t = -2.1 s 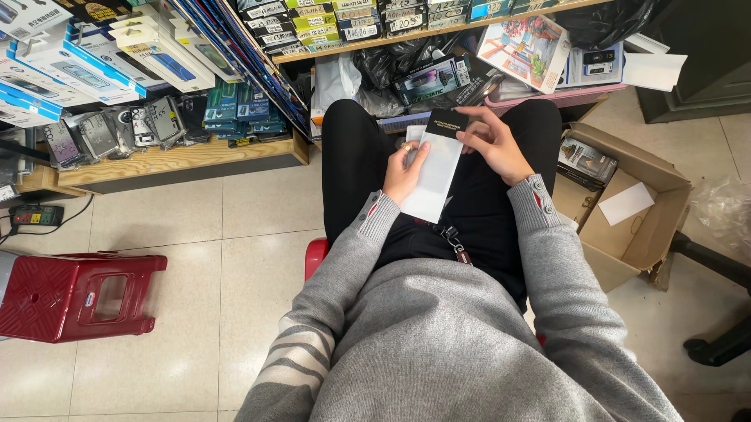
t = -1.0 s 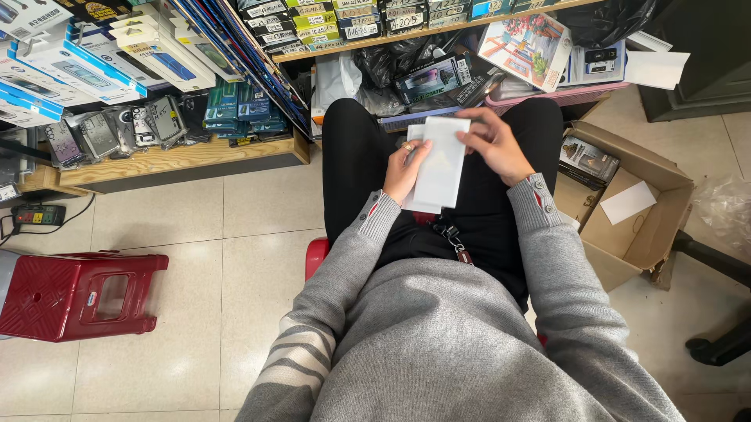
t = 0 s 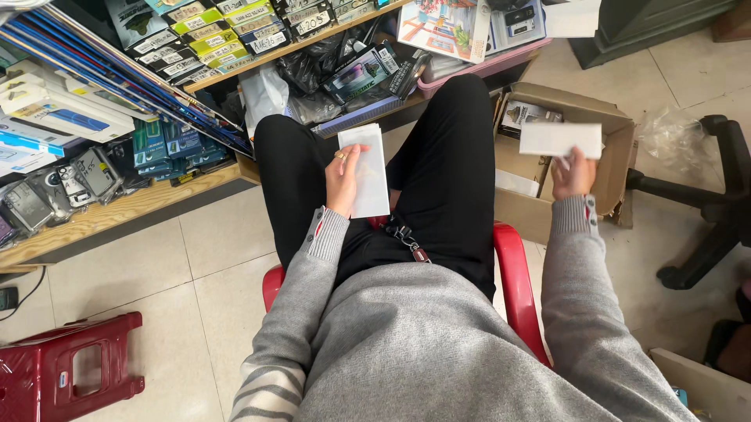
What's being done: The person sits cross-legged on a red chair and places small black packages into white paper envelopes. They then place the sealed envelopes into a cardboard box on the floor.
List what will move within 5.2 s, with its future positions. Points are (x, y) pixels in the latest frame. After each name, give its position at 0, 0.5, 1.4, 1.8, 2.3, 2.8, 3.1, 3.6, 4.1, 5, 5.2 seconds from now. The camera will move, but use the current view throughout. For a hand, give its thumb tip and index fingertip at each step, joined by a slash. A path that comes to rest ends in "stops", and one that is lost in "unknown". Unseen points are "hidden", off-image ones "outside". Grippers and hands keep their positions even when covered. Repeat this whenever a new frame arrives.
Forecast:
white paper envelope: (560, 140) (536, 168) (518, 191) stops
white paper envelope: (366, 173) (366, 172) (371, 175) (373, 181) (374, 164) (378, 163) (381, 164) (386, 170) (384, 170) (381, 179) (379, 181)
left hand: (356, 146)/(367, 147) (357, 145)/(369, 147) (368, 156)/(358, 138) (373, 159)/(357, 140) (373, 153)/(367, 147) (376, 156)/(368, 149) (379, 159)/(372, 152) (383, 163)/(376, 156) (382, 162)/(376, 155) (372, 156)/(376, 154) (375, 157)/(379, 155)
right hand: (575, 145)/(583, 149) (546, 174)/(550, 178) (420, 96)/(417, 96) (385, 144)/(385, 137) (388, 128)/(390, 124) (386, 135)/(389, 135) (387, 132)/(390, 135) (405, 107)/(407, 113) (414, 105)/(413, 105) (424, 102)/(423, 103) (410, 106)/(411, 103)

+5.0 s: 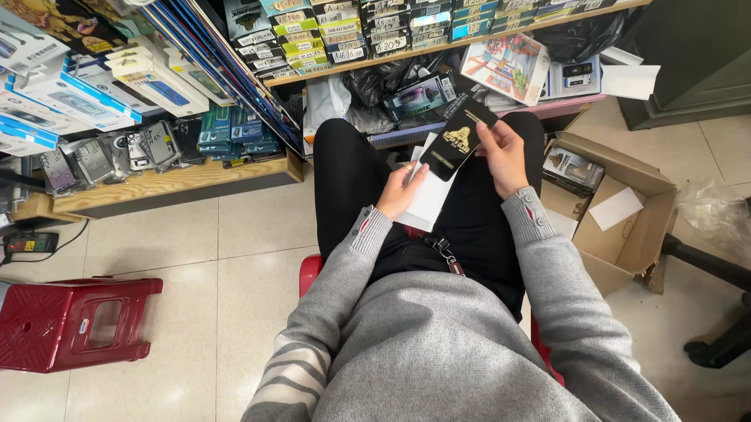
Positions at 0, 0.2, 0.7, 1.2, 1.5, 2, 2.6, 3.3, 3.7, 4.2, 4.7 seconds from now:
black screen protector with gold logo: (458, 140) (447, 140) (432, 129) (446, 138) (444, 136) (439, 133) (445, 137) (442, 134) (442, 135) (446, 140) (475, 110)
right hand: (481, 126)/(479, 128) (470, 127)/(471, 125) (428, 164)/(422, 136) (468, 132)/(467, 106) (437, 151)/(431, 128) (431, 159)/(421, 136) (471, 128)/(466, 107) (458, 135)/(450, 121) (450, 142)/(455, 132) (448, 146)/(452, 145) (475, 123)/(485, 106)

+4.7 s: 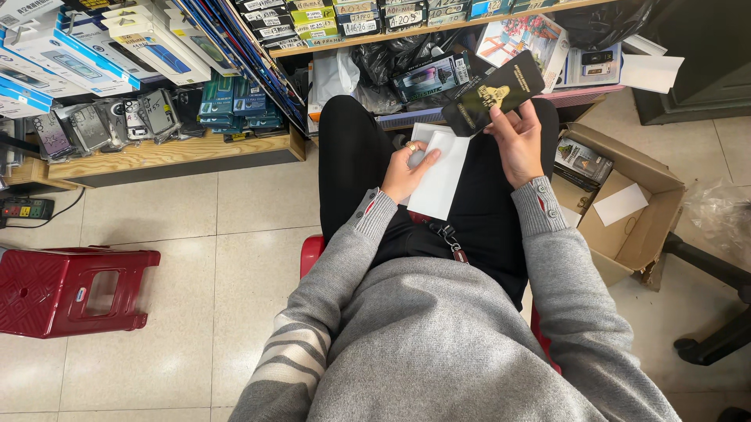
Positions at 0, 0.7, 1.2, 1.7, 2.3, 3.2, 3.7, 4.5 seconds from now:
white paper envelope: (439, 175) (435, 173) (435, 175) (435, 175) (431, 172) (585, 107) (561, 214) (535, 216)
stack of white envelopes: (420, 162) (419, 163) (420, 163) (420, 163) (420, 157) (428, 162) (437, 164) (433, 169)
black screen protector with gold logo: (493, 94) (491, 97) (463, 117) (458, 125) hidden hidden hidden hidden
right hand: (492, 107)/(504, 90) (492, 113)/(504, 93) (455, 133)/(461, 111) (472, 125)/(480, 100) (451, 149)/(448, 134) (610, 117)/(620, 104) (576, 222)/(584, 225) (538, 228)/(545, 212)

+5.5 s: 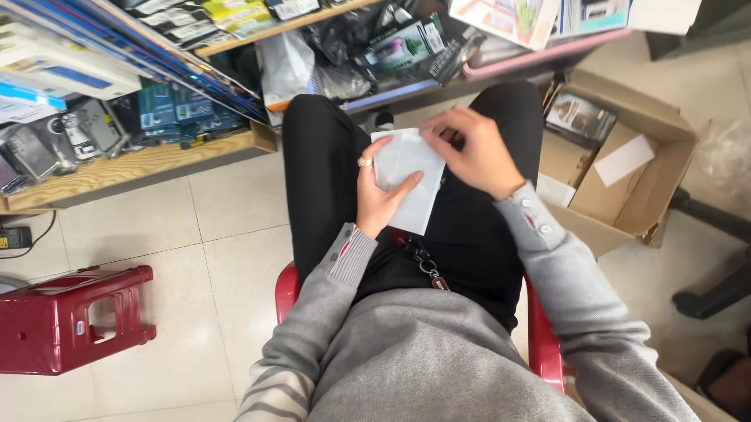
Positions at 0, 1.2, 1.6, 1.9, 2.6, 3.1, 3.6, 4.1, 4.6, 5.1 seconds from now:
white paper envelope: (413, 182) (408, 175) (409, 173) (409, 170) (417, 173) (409, 168) (415, 183) (396, 178) (414, 183) (407, 181)
stack of white envelopes: (401, 179) (394, 192) (391, 194) (392, 192) (397, 196) (393, 191) (393, 195) (383, 183) (394, 193) (391, 188)
black screen protector with gold logo: hidden hidden hidden hidden (439, 113) (479, 116) (432, 138) (398, 124) (428, 138) (414, 132)
left hand: (421, 173)/(389, 135) (407, 168)/(400, 154) (404, 174)/(394, 159) (406, 173)/(395, 157) (414, 177)/(405, 161) (402, 165)/(397, 154) (404, 170)/(404, 158) (378, 157)/(378, 144) (399, 165)/(402, 152) (389, 164)/(393, 151)
right hand: (427, 139)/(423, 127) (427, 140)/(433, 135) (427, 142)/(437, 131) (427, 142)/(434, 139) (442, 129)/(444, 130) (525, 91)/(521, 93) (460, 116)/(475, 88) (402, 184)/(389, 157) (456, 124)/(445, 101) (408, 179)/(397, 154)

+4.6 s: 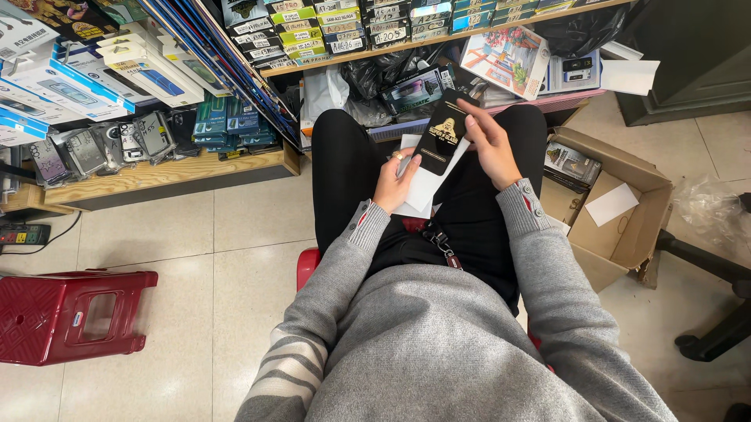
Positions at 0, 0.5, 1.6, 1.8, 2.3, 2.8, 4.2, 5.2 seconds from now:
right hand: (469, 119)/(460, 102) (429, 158)/(420, 141) (426, 166)/(415, 146) (435, 148)/(425, 137) (450, 132)/(448, 103) (432, 155)/(421, 146) (472, 118)/(469, 99) (442, 140)/(437, 111)

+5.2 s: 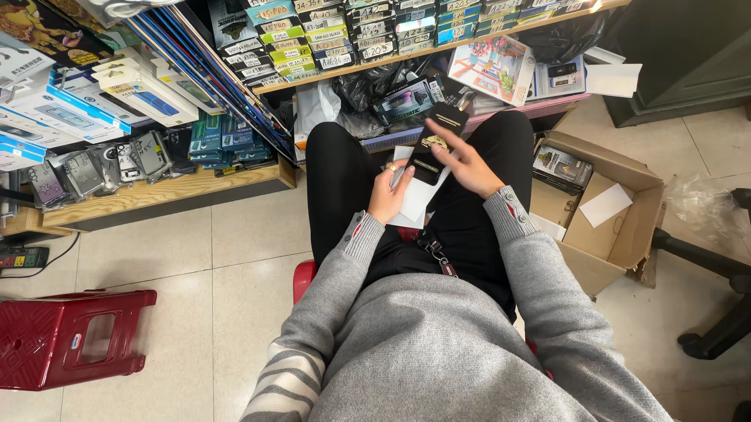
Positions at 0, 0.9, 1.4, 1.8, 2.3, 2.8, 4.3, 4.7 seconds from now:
black screen protector with gold logo: (437, 143) (431, 139) (440, 144) (436, 153) (474, 110) (464, 115) (467, 111) (460, 113)
right hand: (430, 149)/(424, 121) (451, 129)/(442, 119) (454, 133)/(466, 108) (446, 139)/(452, 125) (496, 109)/(506, 108) (485, 114)/(494, 108) (488, 113)/(500, 111) (481, 115)/(495, 110)

